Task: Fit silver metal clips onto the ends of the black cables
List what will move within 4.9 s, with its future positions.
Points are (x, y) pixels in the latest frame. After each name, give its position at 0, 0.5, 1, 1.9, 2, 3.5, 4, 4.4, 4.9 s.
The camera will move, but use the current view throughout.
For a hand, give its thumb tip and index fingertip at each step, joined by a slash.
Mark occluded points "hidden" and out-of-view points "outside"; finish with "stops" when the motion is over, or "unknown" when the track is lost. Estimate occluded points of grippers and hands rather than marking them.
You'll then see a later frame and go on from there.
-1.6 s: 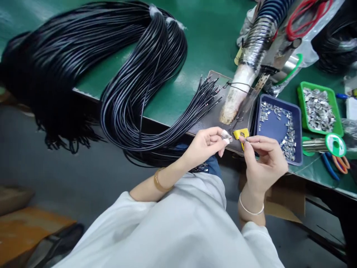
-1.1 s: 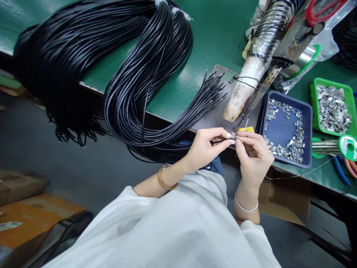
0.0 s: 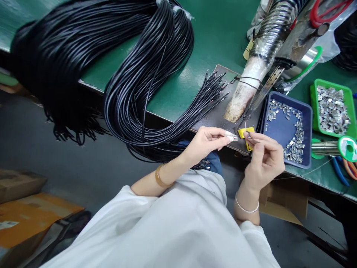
thin silver solder wire: (246, 127) (244, 136) (253, 138) (242, 134) stops
right hand: (255, 143)/(253, 141) (241, 143)/(241, 145) (254, 143)/(256, 140) (238, 140)/(241, 141) stops

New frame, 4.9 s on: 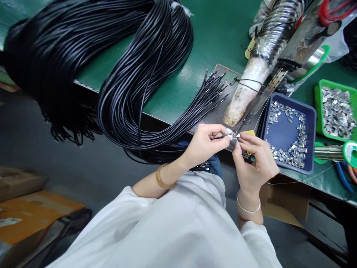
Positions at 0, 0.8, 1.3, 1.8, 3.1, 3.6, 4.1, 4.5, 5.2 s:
black cable: (219, 136) (219, 138) (217, 148) (217, 148) (219, 137) (218, 139) (218, 149) (217, 146) hidden
silver metal clip: (234, 136) (235, 138) (231, 148) (230, 143) (237, 137) (236, 140) (235, 150) (235, 145) hidden
thin silver solder wire: (241, 138) (242, 138) (258, 140) (256, 127) (248, 128) (246, 130) (263, 170) (246, 145) (277, 125)
left hand: (233, 140)/(234, 141) (234, 141)/(235, 141) (227, 150)/(228, 152) (225, 148)/(226, 149) (237, 139)/(237, 139) (234, 143)/(233, 143) (231, 154)/(229, 156) (228, 146)/(231, 148) (206, 122)/(209, 115)
right hand: (237, 144)/(238, 145) (238, 145)/(238, 147) (232, 151)/(232, 149) (232, 146)/(232, 148) (238, 142)/(239, 143) (239, 143)/(241, 145) (290, 165)/(303, 161) (244, 150)/(248, 152) (278, 143)/(284, 141)

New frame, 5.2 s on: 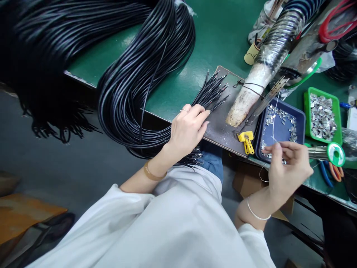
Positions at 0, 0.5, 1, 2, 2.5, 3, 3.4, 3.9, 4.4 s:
black cable: hidden (183, 109) (225, 147) (220, 141) (219, 141) (220, 143) (222, 145) (232, 146) (221, 141)
thin silver solder wire: (274, 127) (266, 125) (267, 134) (247, 131) (248, 130) (244, 131) (243, 133) (248, 132) (252, 139)
left hand: (208, 121)/(211, 115) (192, 115)/(191, 105) (240, 153)/(238, 156) (237, 145)/(232, 147) (236, 147)/(231, 146) (237, 147)/(232, 148) (235, 147)/(234, 148) (233, 148)/(233, 151) (235, 147)/(234, 147)
right hand: (275, 144)/(280, 142) (266, 135)/(267, 137) (267, 141)/(271, 144) (235, 146)/(237, 146) (233, 146)/(235, 146) (237, 146)/(237, 145) (238, 147)/(239, 145) (238, 147)/(238, 145) (258, 151)/(258, 148)

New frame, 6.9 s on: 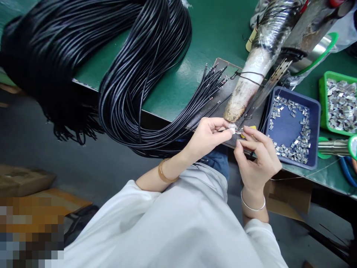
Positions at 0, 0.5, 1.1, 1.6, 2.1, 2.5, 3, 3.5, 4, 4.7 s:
black cable: (221, 130) (222, 132) (221, 133) (221, 134) (219, 143) (222, 147) (224, 145) (223, 142) (226, 144) (221, 137)
silver metal clip: (238, 131) (238, 132) (237, 133) (237, 134) (245, 143) (232, 147) (232, 148) (229, 145) (232, 148) (238, 137)
thin silver solder wire: (244, 134) (243, 134) (243, 134) (242, 135) (254, 135) (263, 135) (260, 132) (260, 131) (262, 133) (268, 156)
left hand: (238, 134)/(238, 134) (237, 135)/(237, 134) (235, 136)/(235, 136) (234, 138)/(236, 138) (232, 145)/(233, 146) (226, 148)/(227, 150) (225, 156)/(233, 148) (225, 153)/(235, 142) (229, 154)/(234, 146) (239, 142)/(235, 142)

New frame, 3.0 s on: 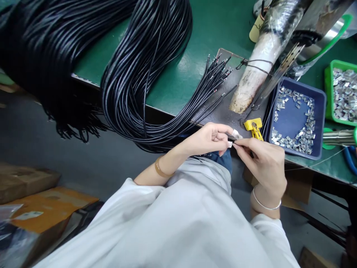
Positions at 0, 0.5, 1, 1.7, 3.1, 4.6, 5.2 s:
black cable: (230, 138) (228, 135) (231, 137) (226, 129) (227, 151) hidden hidden
black cable: (218, 103) (218, 103) (218, 103) (218, 103) (218, 103) (231, 135) (228, 132)
silver metal clip: (237, 141) (235, 138) (237, 140) (244, 129) (241, 158) hidden hidden
silver metal clip: hidden hidden hidden hidden hidden (263, 130) (248, 132)
thin silver solder wire: (267, 124) (266, 122) (268, 125) (276, 146) (299, 131) (270, 119) (259, 117)
left hand: (231, 148)/(238, 141) (231, 146)/(240, 134) (235, 147)/(239, 139) (246, 134)/(241, 134) (235, 155)/(235, 159) (248, 141)/(246, 140) (245, 139)/(241, 138)
right hand: (236, 146)/(235, 145) (235, 145)/(233, 140) (238, 144)/(237, 144) (295, 152)/(308, 144) (312, 155)/(296, 160) (266, 134)/(268, 135) (251, 134)/(250, 133)

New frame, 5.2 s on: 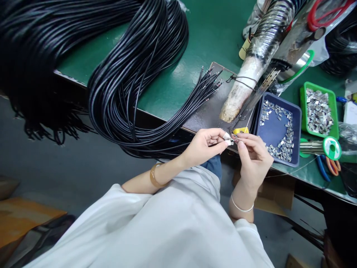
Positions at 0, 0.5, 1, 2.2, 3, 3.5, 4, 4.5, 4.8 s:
black cable: (218, 139) (216, 142) (217, 143) (218, 143) (215, 136) (217, 133) (217, 131) (216, 131) (217, 134)
silver metal clip: (235, 140) (235, 139) (234, 142) (232, 143) (231, 138) (232, 134) stops
thin silver solder wire: (245, 127) (245, 126) (243, 127) (239, 137) stops
left hand: (233, 147)/(229, 145) (230, 143)/(228, 144) (233, 144)/(230, 147) (235, 147)/(228, 148) (232, 140)/(229, 142) (229, 137)/(230, 138) (231, 133)/(231, 132) (229, 134)/(229, 135) (229, 136)/(227, 137)
right hand: (239, 142)/(237, 140) (236, 143)/(236, 142) (235, 143)/(236, 142) (232, 145)/(233, 143) (237, 147)/(238, 148) (233, 145)/(234, 148) (234, 143)/(235, 144) (233, 145)/(234, 148) (234, 143)/(235, 144)

